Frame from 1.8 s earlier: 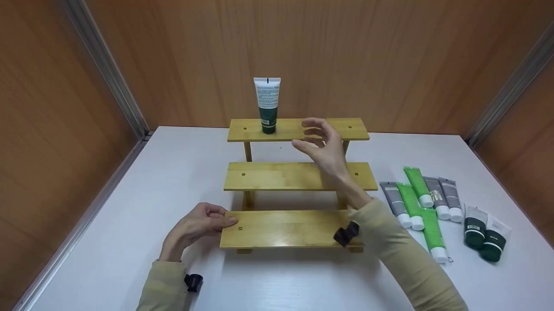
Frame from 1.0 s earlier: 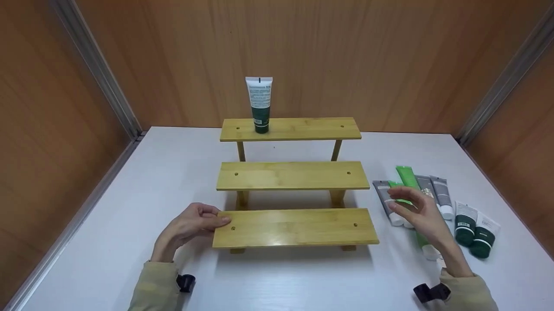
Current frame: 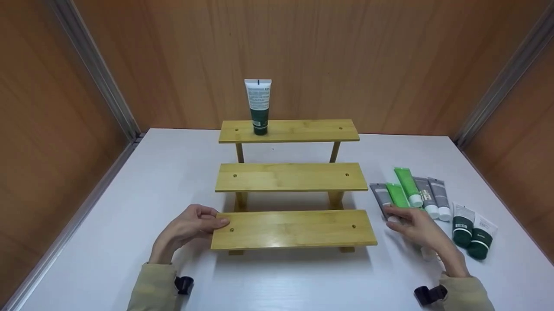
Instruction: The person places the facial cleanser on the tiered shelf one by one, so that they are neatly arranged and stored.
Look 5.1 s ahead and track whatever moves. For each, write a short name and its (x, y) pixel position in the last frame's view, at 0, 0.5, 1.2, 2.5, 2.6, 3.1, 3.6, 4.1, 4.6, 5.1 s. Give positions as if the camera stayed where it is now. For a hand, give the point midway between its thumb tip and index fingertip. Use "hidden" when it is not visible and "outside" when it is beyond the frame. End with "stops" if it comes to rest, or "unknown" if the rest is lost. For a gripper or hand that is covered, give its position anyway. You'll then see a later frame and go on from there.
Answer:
grey cleanser tube with white cap: (384, 202) (388, 215) (382, 215) (383, 210) (385, 206) (389, 193) (392, 184) (390, 171) (379, 157) (364, 141)
right hand: (381, 217) (389, 220) (386, 219) (385, 215) (387, 212) (392, 200) (396, 191) (391, 176) (377, 161) (358, 146)

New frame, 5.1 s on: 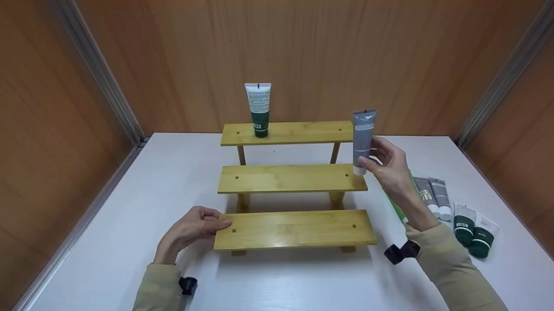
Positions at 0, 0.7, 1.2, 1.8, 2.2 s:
grey cleanser tube with white cap: (362, 142) (336, 121) (322, 113) (305, 111) (297, 109)
right hand: (357, 147) (330, 130) (314, 120) (300, 118) (292, 116)

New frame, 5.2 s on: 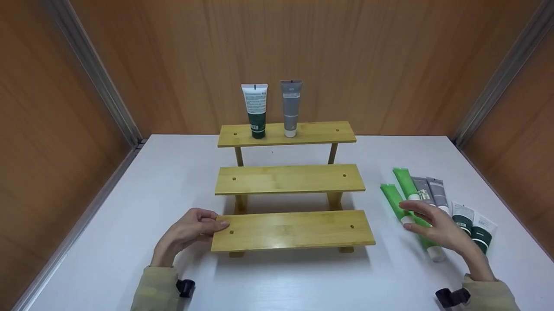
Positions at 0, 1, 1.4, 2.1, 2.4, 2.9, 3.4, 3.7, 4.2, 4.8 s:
bright green cleanser tube with white cap: (396, 205) (395, 210) (395, 214) (391, 217) (389, 217) (389, 216) (389, 216) (390, 213) (393, 205) (393, 190)
right hand: (397, 215) (398, 218) (400, 218) (396, 214) (393, 214) (389, 218) (390, 217) (391, 214) (393, 206) (391, 194)

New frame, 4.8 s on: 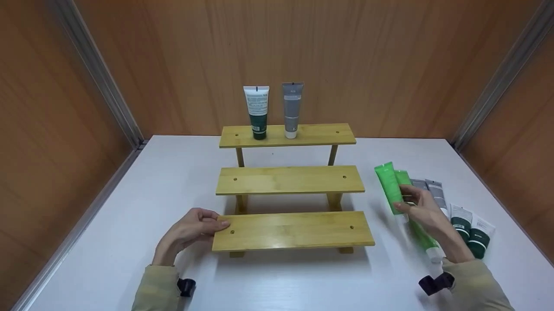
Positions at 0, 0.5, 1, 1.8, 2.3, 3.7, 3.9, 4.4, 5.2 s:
bright green cleanser tube with white cap: (392, 190) (390, 179) (383, 165) (371, 146) (365, 135) (341, 117) (339, 115) (334, 113) (328, 110)
right hand: (391, 195) (386, 183) (378, 170) (364, 152) (357, 141) (335, 122) (334, 121) (328, 117) (323, 114)

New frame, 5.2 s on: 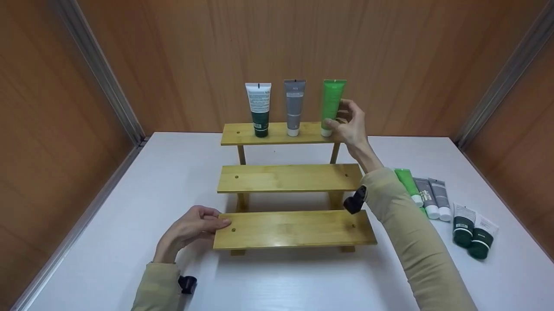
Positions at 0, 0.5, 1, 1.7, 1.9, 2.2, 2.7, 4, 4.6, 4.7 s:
right hand: (325, 111) (332, 118) (355, 154) (400, 204) (407, 214) (415, 223) (416, 228) stops

